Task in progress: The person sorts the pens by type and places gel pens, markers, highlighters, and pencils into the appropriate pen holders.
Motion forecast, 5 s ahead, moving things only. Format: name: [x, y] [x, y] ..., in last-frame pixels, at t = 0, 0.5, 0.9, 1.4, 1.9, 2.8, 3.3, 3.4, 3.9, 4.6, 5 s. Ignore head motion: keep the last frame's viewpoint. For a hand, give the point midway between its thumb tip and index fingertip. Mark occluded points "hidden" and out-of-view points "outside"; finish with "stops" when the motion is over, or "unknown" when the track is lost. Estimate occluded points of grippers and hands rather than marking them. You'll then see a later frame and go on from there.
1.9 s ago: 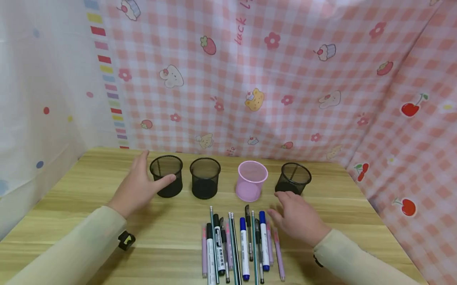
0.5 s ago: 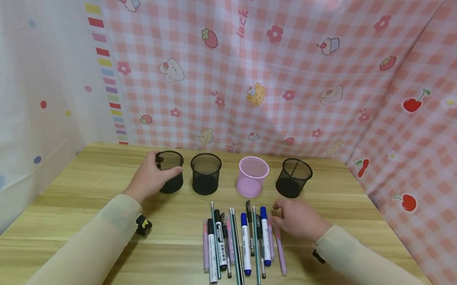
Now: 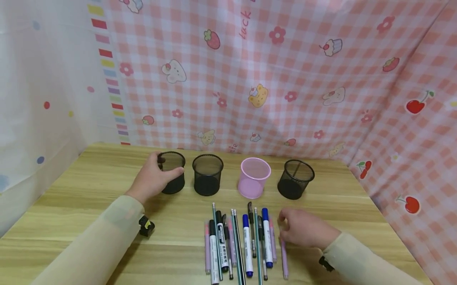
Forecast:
pink highlighter: [284, 254] [293, 256] [292, 240] [273, 216] [247, 180] [209, 151] [196, 153] [191, 155] [185, 159] [180, 164] [179, 165]
right hand: [277, 226] [279, 228] [277, 215] [270, 191] [253, 166] [221, 145] [205, 147] [201, 147] [194, 151] [190, 155] [188, 158]

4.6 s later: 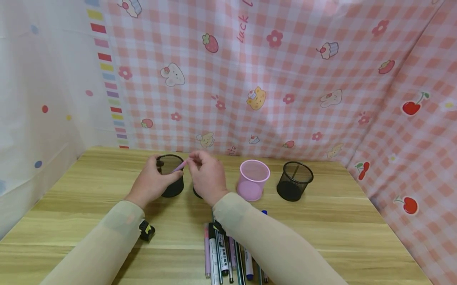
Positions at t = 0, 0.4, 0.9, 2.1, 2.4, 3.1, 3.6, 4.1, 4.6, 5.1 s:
right hand: [189, 158] [187, 160] [185, 162] [224, 160] [245, 176] [266, 219] stops

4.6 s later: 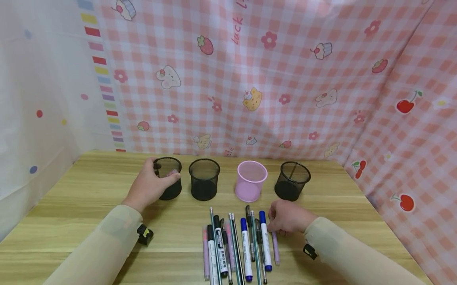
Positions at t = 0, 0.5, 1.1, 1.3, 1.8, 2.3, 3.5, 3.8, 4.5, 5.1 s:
pink highlighter: [275, 244] [275, 244] [281, 240] [281, 233] [263, 205] [237, 177] [191, 159] [191, 158] [184, 164] [179, 168]
right hand: [267, 223] [266, 222] [270, 219] [270, 211] [262, 186] [244, 165] [200, 151] [196, 153] [191, 158] [186, 162]

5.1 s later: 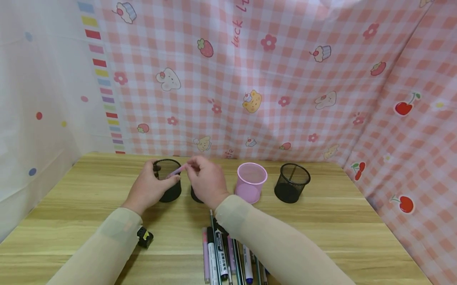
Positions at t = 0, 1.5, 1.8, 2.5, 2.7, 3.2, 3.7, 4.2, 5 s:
right hand: [186, 164] [182, 169] [184, 169] [199, 162] [206, 164] [214, 190] [222, 218] [226, 227] [230, 226]

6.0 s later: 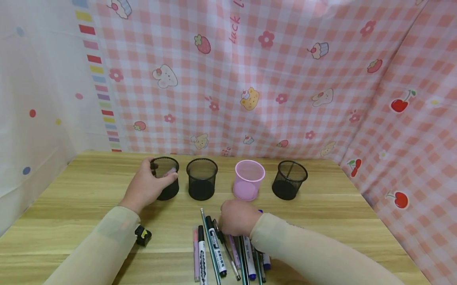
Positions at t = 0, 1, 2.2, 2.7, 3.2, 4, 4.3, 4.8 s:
pink highlighter: [233, 246] [232, 238] [219, 197] [211, 176] [201, 161] [192, 161] [190, 161] [186, 162]
right hand: [225, 221] [224, 214] [222, 180] [221, 164] [212, 155] [199, 155] [196, 155] [193, 156]

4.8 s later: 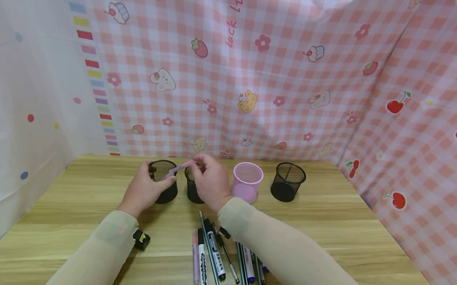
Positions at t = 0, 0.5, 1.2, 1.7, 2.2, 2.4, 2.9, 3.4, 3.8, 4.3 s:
pink highlighter: [184, 165] [181, 167] [178, 169] [169, 174] stops
right hand: [191, 160] [189, 162] [185, 165] [185, 166] [185, 171] [183, 176] [182, 198] [186, 209] [186, 215] [188, 218]

